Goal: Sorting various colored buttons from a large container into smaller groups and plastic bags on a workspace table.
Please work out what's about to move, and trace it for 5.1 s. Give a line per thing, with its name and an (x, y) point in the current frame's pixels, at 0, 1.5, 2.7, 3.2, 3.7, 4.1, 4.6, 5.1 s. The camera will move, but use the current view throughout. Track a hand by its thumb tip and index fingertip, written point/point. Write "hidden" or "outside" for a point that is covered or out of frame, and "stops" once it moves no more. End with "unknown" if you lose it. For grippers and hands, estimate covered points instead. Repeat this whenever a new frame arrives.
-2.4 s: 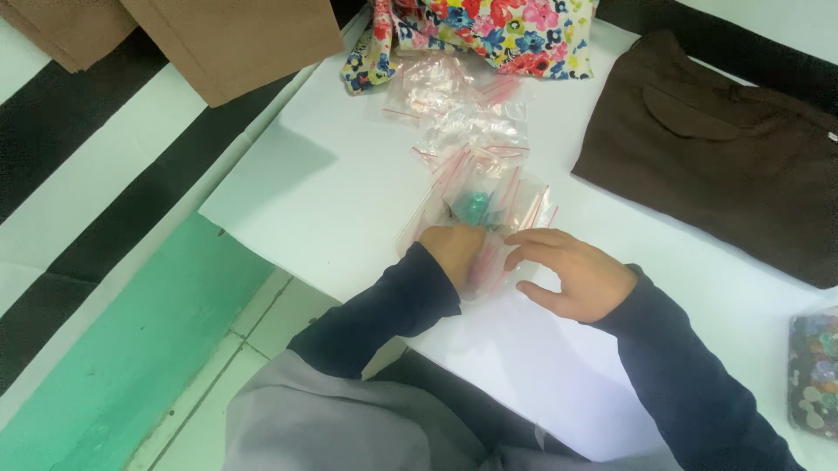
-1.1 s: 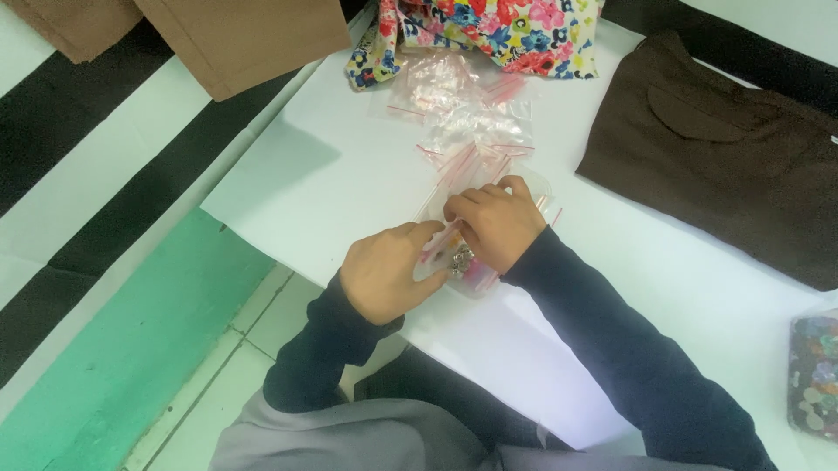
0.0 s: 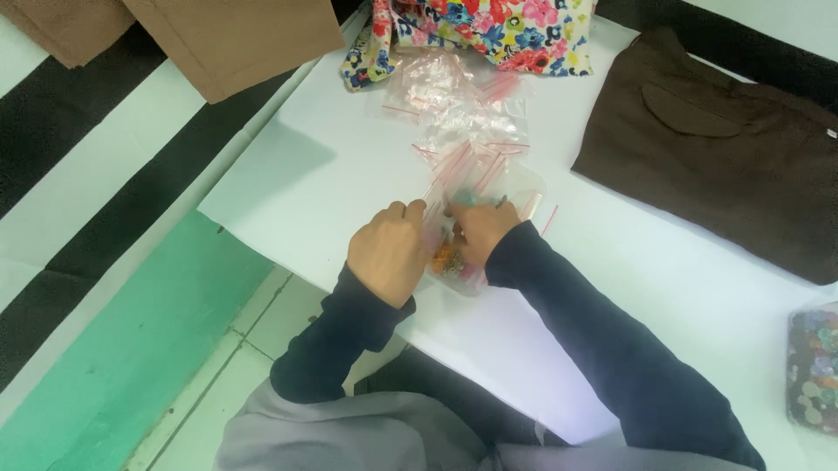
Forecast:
small clear tub of bagged buttons: (482, 226) (482, 226) (470, 227) (409, 213) (396, 206) (385, 192) stops
left hand: (417, 239)/(414, 210) (449, 257)/(454, 236) (469, 301)/(452, 291) (400, 281)/(387, 270) (426, 269)/(414, 255) (519, 268)/(519, 233) (604, 286)/(604, 257) (765, 349)/(799, 312)
right hand: (459, 237)/(455, 233) (503, 285)/(490, 280) (543, 216)/(556, 178) (471, 183)/(475, 159) (461, 200)/(483, 155) (560, 246)/(572, 215) (639, 316)/(650, 287) outside

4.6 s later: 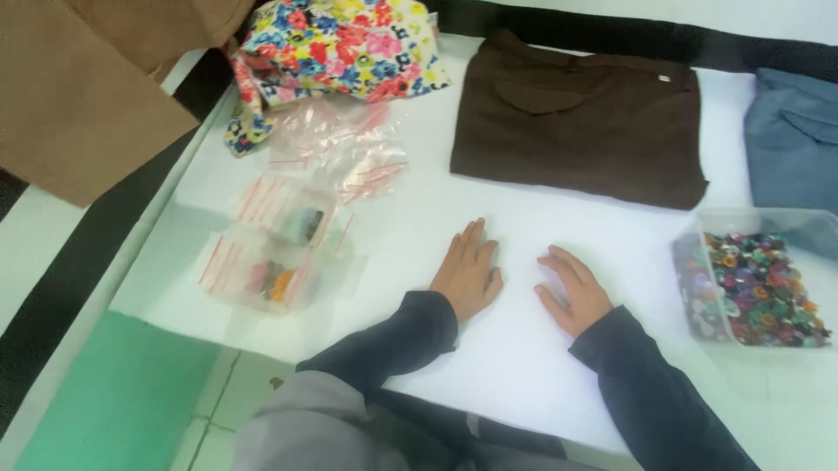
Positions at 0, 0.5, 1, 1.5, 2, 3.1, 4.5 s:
left hand: (495, 272)/(493, 245) (636, 288)/(646, 248) (720, 328)/(751, 248) (723, 307)/(722, 256) (723, 292)/(721, 266) (769, 272)/(774, 255) (805, 269)/(800, 259)
right hand: (538, 289)/(542, 260) (743, 259)/(749, 251) (783, 237)/(771, 232) (757, 264)/(754, 248) (764, 267)/(770, 243) outside/(819, 235) (810, 244)/(779, 288)

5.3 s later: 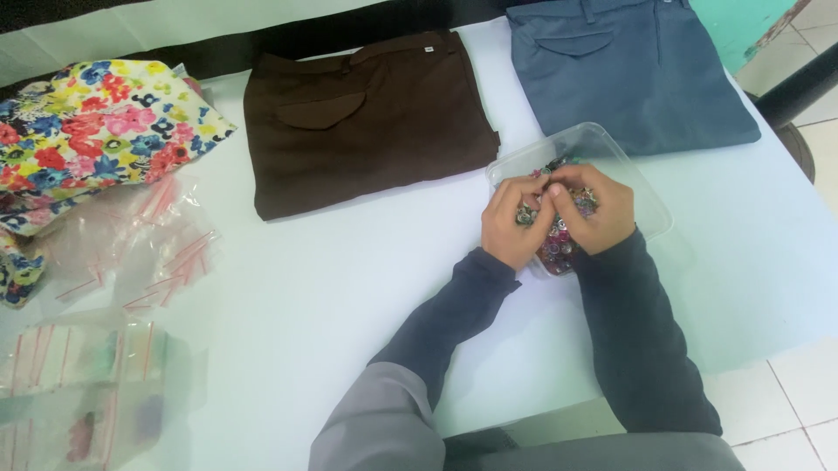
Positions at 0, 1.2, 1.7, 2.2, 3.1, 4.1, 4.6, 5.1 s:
dark round button: (546, 183) (422, 240) stops
left hand: (549, 193)/(549, 186) (423, 250)/(419, 242) (420, 249)/(421, 237) (418, 250)/(414, 228) (516, 285)/(516, 243) (545, 234)/(538, 215) (561, 200)/(550, 193) (551, 189)/(553, 169)
right hand: (551, 183)/(549, 179) (428, 246)/(425, 237) (430, 251)/(427, 237) (431, 252)/(428, 237) (572, 158)/(560, 144) (559, 193)/(550, 174) (568, 143)/(568, 177) (577, 147)/(560, 172)

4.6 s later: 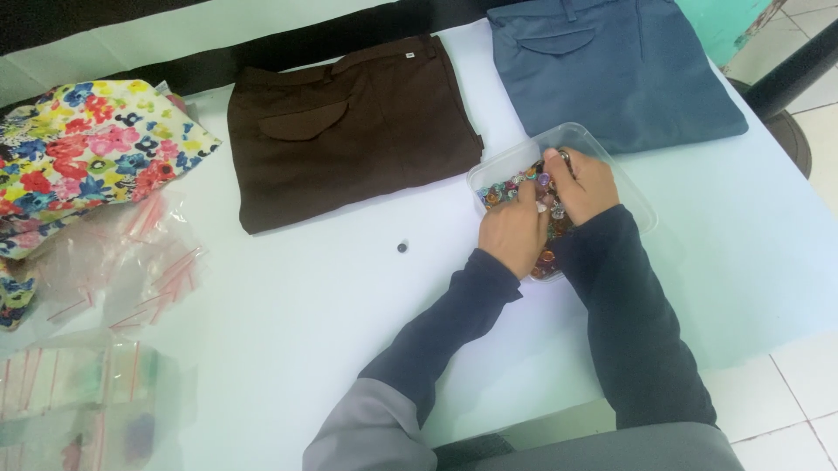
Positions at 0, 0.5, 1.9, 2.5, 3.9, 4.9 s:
left hand: (544, 206)/(534, 199) (534, 194)/(536, 174) (539, 220)/(535, 165) (544, 250)/(520, 192) (553, 212)/(551, 170) (524, 191)/(522, 178)
right hand: (549, 147)/(552, 181) (558, 151)/(543, 176) (559, 167)/(547, 153) (542, 213)/(527, 188) (565, 175)/(557, 160) (550, 172)/(534, 146)

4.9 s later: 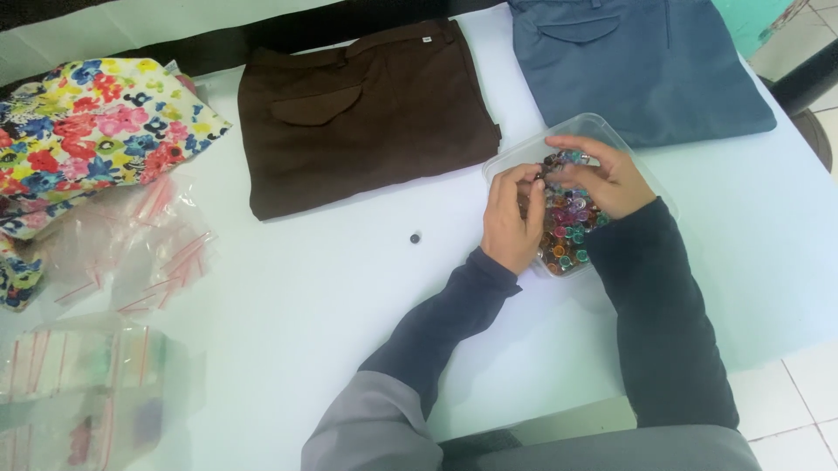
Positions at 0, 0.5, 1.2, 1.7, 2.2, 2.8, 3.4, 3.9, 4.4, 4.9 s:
dark round button: (540, 175) (543, 177) (427, 223) (411, 245) (406, 244) stops
left hand: (537, 183)/(536, 170) (540, 182)/(541, 170) (428, 228)/(427, 218) (410, 251)/(412, 244) (405, 255)/(409, 241) (399, 259)/(397, 230) (565, 248)/(572, 219) (570, 248)/(554, 183) (565, 225)/(561, 204) (597, 207)/(575, 158)
right hand: (564, 164)/(549, 136) (549, 179)/(545, 170) (457, 240)/(451, 219) (430, 248)/(431, 236) (429, 250)/(432, 238) (433, 254)/(433, 224) (612, 158)/(590, 155) (576, 187)/(554, 174) (593, 189)/(562, 178) (618, 151)/(591, 142)

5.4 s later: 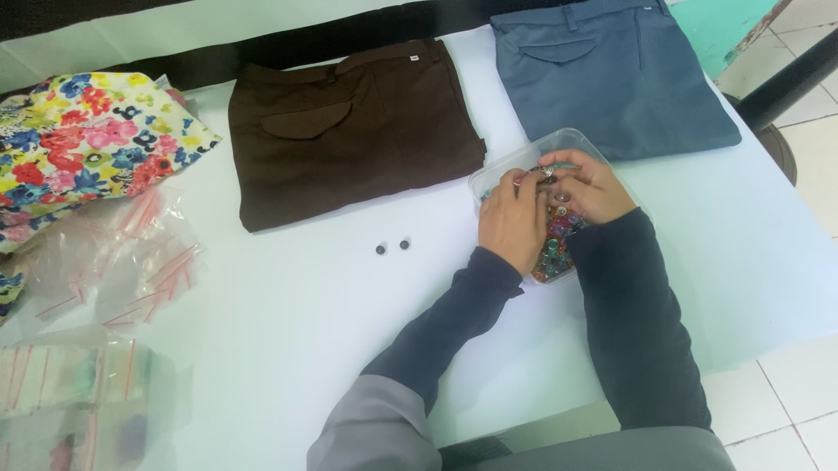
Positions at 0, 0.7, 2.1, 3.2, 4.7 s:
dark round button: hidden (539, 190) (441, 279) (360, 257) (359, 259)
left hand: (542, 195)/(541, 180) (551, 200)/(537, 190) (446, 284)/(447, 281) (364, 263)/(364, 257) (365, 268)/(361, 252)
right hand: (557, 186)/(543, 159) (547, 191)/(538, 159) (442, 285)/(434, 283) (386, 260)/(387, 234) (401, 255)/(399, 238)

